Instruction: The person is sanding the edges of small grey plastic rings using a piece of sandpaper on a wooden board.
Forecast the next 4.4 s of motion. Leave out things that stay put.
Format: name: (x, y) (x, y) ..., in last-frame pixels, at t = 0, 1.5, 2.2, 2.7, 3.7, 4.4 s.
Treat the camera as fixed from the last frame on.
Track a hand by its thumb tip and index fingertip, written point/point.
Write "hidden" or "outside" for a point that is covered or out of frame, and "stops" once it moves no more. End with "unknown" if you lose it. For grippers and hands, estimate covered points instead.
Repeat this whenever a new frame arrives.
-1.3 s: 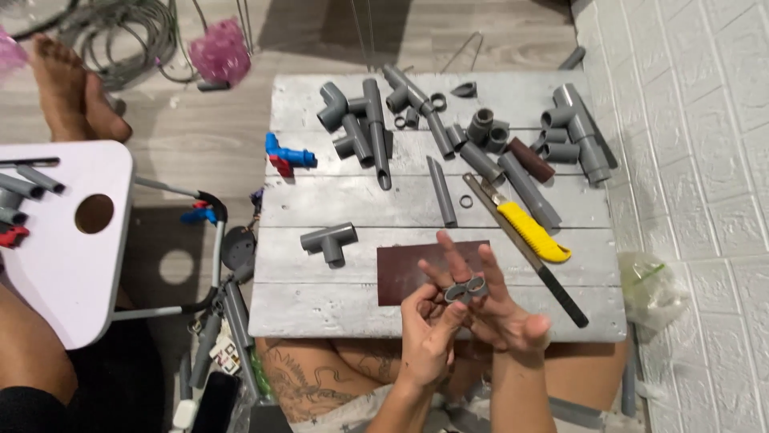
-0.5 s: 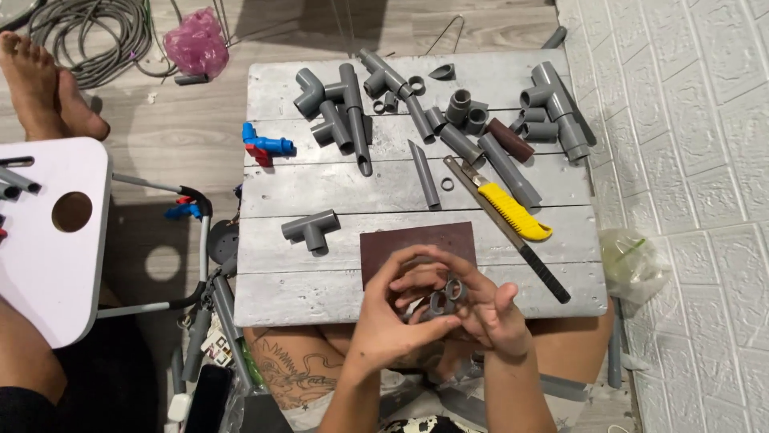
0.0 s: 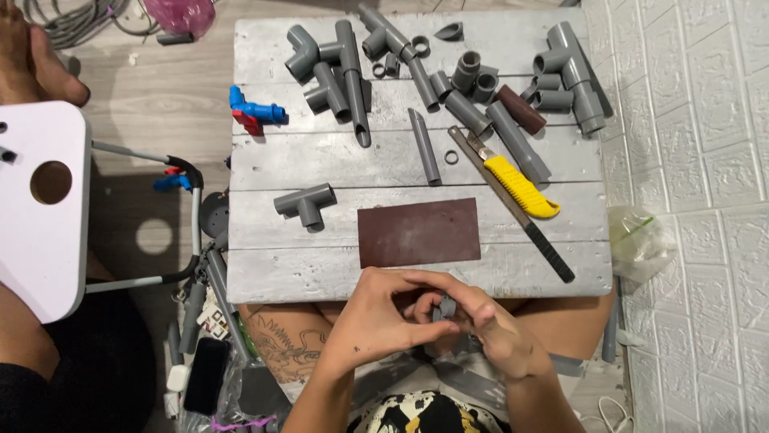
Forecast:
joined grey plastic rings: (445, 308) (438, 358) (458, 371) (455, 367) (460, 374) (448, 370)
left hand: (448, 329)/(446, 302) (418, 351)/(436, 328) (438, 372)/(457, 353) (435, 366)/(446, 358) (451, 378)/(453, 371) (447, 414)/(453, 357)
right hand: (489, 306)/(409, 280) (436, 342)/(418, 286) (510, 349)/(435, 339) (470, 343)/(420, 333) (491, 351)/(427, 342) (466, 351)/(419, 335)

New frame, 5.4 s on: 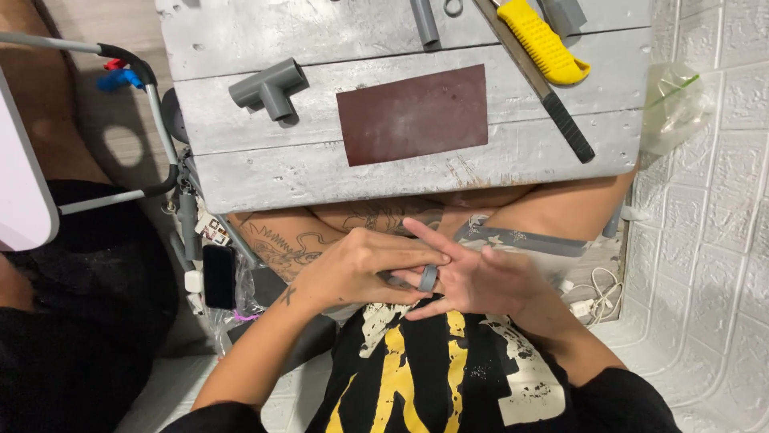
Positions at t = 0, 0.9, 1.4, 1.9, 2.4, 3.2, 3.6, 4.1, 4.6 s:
joined grey plastic rings: (429, 277) (433, 271) (429, 283) (427, 297) (421, 254) (421, 261) (427, 270) (421, 266) (415, 281)
left hand: (413, 296)/(438, 260) (421, 290)/(435, 249) (412, 303)/(436, 268) (422, 321)/(432, 270) (397, 263)/(414, 233) (406, 260)/(406, 243) (407, 269)/(406, 257) (434, 301)/(429, 243) (426, 309)/(432, 261)
right hand: (486, 253)/(405, 223) (493, 232)/(415, 207) (504, 234)/(415, 223) (457, 281)/(411, 234) (454, 227)/(392, 186) (471, 254)/(393, 209) (481, 261)/(396, 219) (461, 255)/(390, 211) (533, 289)/(405, 249)

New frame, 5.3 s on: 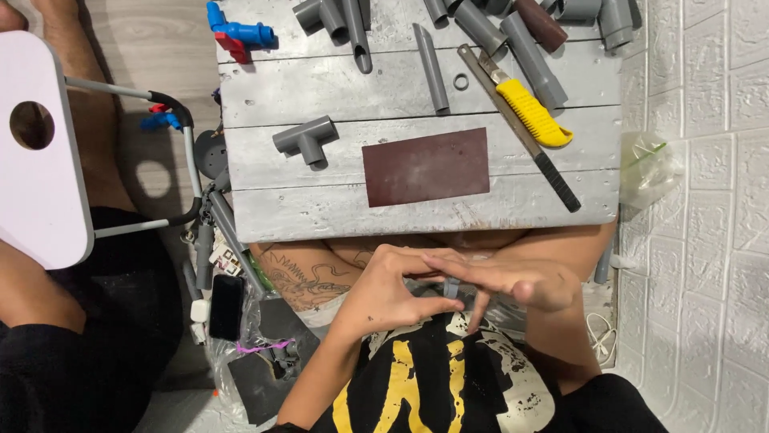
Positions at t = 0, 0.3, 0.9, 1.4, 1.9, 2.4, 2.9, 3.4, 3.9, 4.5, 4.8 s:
joined grey plastic rings: (452, 289) (452, 279) (448, 277) (437, 282) (441, 284) (440, 261) (545, 149) (447, 2) (426, 17) (408, 19) (430, 18)
left hand: (462, 306)/(461, 275) (461, 296)/(453, 270) (455, 287)/(450, 265) (448, 301)/(454, 257) (447, 296)/(451, 258) (444, 292)/(439, 225) (410, 216)/(406, 208) (471, 31)/(446, 34) (432, 32)/(440, 51) (409, 20)/(431, 34) (435, 37)/(442, 42)
right hand: (530, 286)/(438, 263) (511, 280)/(438, 254) (529, 272)/(434, 252) (532, 258)/(429, 270) (509, 287)/(425, 265) (496, 254)/(421, 259) (711, 91)/(490, 97) outside outside (458, 9)/outside outside

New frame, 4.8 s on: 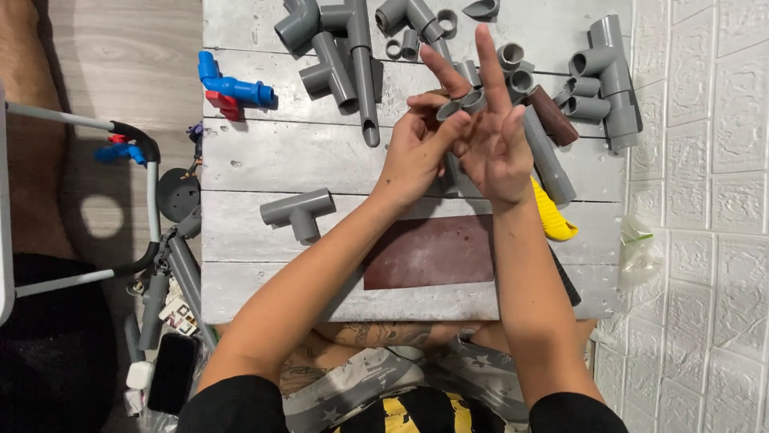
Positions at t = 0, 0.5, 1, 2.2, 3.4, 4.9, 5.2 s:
joined grey plastic rings: (460, 106) (487, 138) (501, 148) (480, 148) (483, 155) (485, 146) (494, 162)
left hand: (461, 124)/(464, 122) (496, 159)/(487, 118) (494, 166)/(494, 116) (478, 163)/(483, 127) (484, 173)/(480, 156) (485, 182)/(483, 158) (488, 189)/(510, 140)
right hand: (518, 110)/(479, 37) (541, 115)/(485, 66) (553, 102)/(463, 99) (575, 149)/(448, 94) (610, 118)/(464, 128) (594, 136)/(469, 123) (589, 146)/(506, 86)

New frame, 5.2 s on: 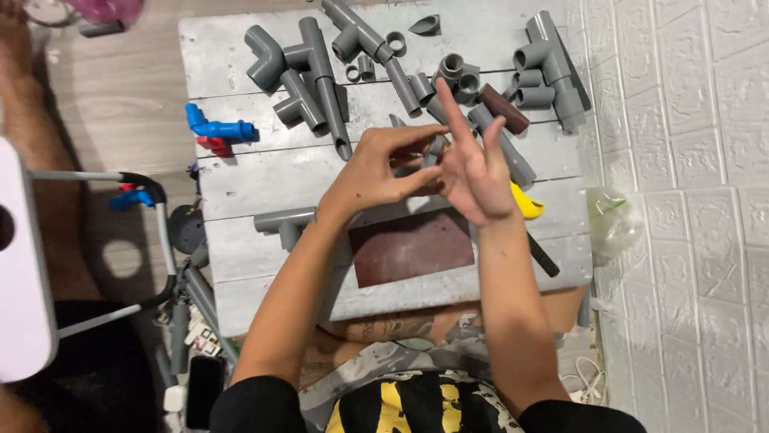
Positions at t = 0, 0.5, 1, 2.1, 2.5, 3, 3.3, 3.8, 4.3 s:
joined grey plastic rings: (435, 152) (436, 188) (442, 199) (427, 187) (421, 199) (416, 202) (413, 203) (405, 201) (410, 215)
left hand: (435, 175)/(444, 131) (431, 219)/(445, 176) (429, 223)/(465, 191) (420, 213)/(439, 171) (415, 226)/(437, 187) (413, 230)/(430, 195) (417, 216)/(428, 196) (418, 221)/(429, 194) (409, 233)/(443, 187)
right hand: (504, 123)/(436, 88) (503, 135)/(423, 110) (522, 148)/(440, 114) (503, 190)/(430, 133) (490, 158)/(409, 132) (481, 171)/(407, 141) (488, 182)/(398, 152) (448, 169)/(381, 172) (460, 180)/(394, 193)

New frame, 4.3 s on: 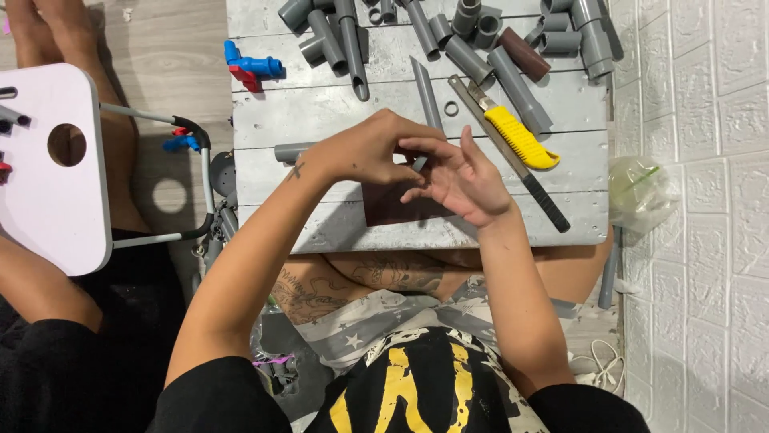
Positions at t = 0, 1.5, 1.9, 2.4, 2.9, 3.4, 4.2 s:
joined grey plastic rings: (418, 162) (429, 215) (441, 234) (442, 233) (422, 260) (422, 273) (435, 320)
left hand: (417, 180)/(452, 133) (420, 230)/(438, 197) (425, 240)/(449, 214) (435, 251)/(458, 213) (424, 289)/(440, 255) (411, 295)/(436, 271) (438, 345)/(441, 344)
right hand: (470, 127)/(404, 141) (483, 199)/(392, 216) (517, 245)/(419, 248) (493, 251)/(412, 263) (421, 316)/(382, 286) (450, 368)/(389, 290) (420, 384)/(409, 367)

